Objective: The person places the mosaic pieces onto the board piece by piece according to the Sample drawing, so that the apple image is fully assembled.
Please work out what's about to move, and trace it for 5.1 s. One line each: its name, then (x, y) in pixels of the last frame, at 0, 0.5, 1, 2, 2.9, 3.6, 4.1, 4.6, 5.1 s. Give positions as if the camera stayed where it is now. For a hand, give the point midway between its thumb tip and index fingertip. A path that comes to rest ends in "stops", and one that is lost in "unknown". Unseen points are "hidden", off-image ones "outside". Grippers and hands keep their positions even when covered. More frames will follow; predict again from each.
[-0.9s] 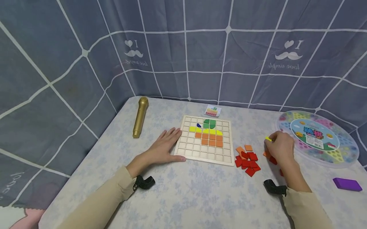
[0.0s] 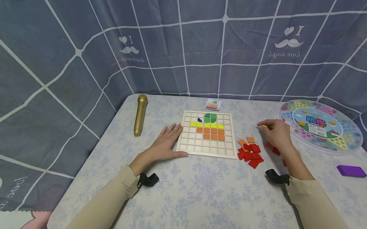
yellow mosaic piece: (263, 127) (237, 120) (204, 121) (187, 125) stops
red square tile: (247, 147) (247, 147) (247, 147) (247, 147) hidden (247, 146) (243, 143) (223, 144) (222, 144)
right hand: (258, 126) (234, 120) (203, 118) (186, 123) (215, 124) (243, 147) (238, 144) (219, 145) (218, 146)

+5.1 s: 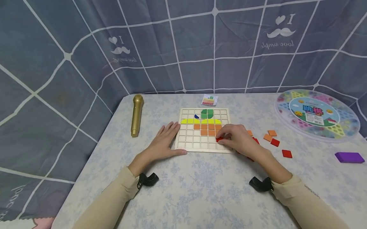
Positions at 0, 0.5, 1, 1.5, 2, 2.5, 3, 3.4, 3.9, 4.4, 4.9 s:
orange square tile: (250, 133) (249, 133) (248, 132) (246, 130) (217, 129) (198, 133) stops
right hand: (215, 141) (229, 132) (244, 132) (244, 131) (214, 131) (195, 134) (194, 134) (209, 131) (236, 132) (235, 137) (235, 132)

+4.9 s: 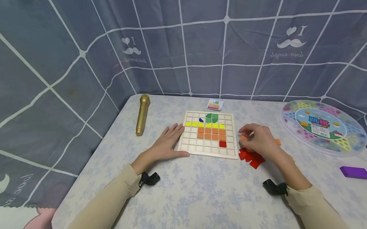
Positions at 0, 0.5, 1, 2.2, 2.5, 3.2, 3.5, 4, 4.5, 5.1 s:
orange square tile: (244, 139) (219, 132) (202, 133) (194, 135) stops
orange square tile: (250, 148) (250, 148) (250, 148) (250, 148) (250, 148) (250, 148) (250, 148) (249, 145) (235, 136) (201, 130)
right hand: (239, 137) (215, 132) (197, 133) (191, 136) (199, 135) (236, 140) (244, 145) (246, 145) (231, 136) (197, 131)

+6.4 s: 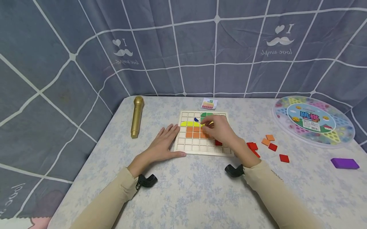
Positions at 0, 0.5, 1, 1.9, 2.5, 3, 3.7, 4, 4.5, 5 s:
orange square tile: (270, 137) (270, 137) (270, 137) (270, 136) (261, 131) (228, 131) (190, 128) (184, 130) stops
right hand: (200, 127) (231, 125) (248, 128) (267, 139) (257, 133) (225, 132) (188, 128) (181, 130) (181, 130) (193, 128)

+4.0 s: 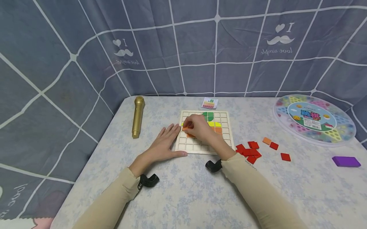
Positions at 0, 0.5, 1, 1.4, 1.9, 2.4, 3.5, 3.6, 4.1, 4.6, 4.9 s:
orange square tile: (267, 141) (267, 141) (267, 141) (267, 141) (267, 141) (267, 141) (259, 135) (257, 135) (220, 133) (191, 132) (185, 132)
right hand: (182, 129) (182, 130) (194, 127) (221, 124) (248, 128) (258, 139) (254, 134) (251, 134) (216, 132) (187, 131) (180, 131)

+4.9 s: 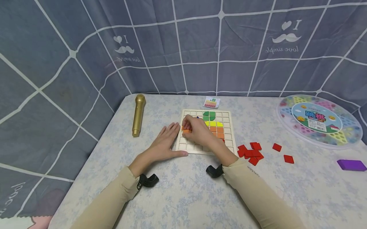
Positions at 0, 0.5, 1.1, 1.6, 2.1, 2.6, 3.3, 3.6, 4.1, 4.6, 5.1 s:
red square tile: (256, 146) (256, 146) (256, 146) (256, 146) (256, 146) (253, 142) (244, 133) (234, 134) (217, 138) (215, 140) (213, 141)
right hand: (181, 131) (180, 134) (195, 135) (230, 135) (250, 143) (249, 144) (241, 134) (231, 133) (216, 138) (214, 142) (213, 143)

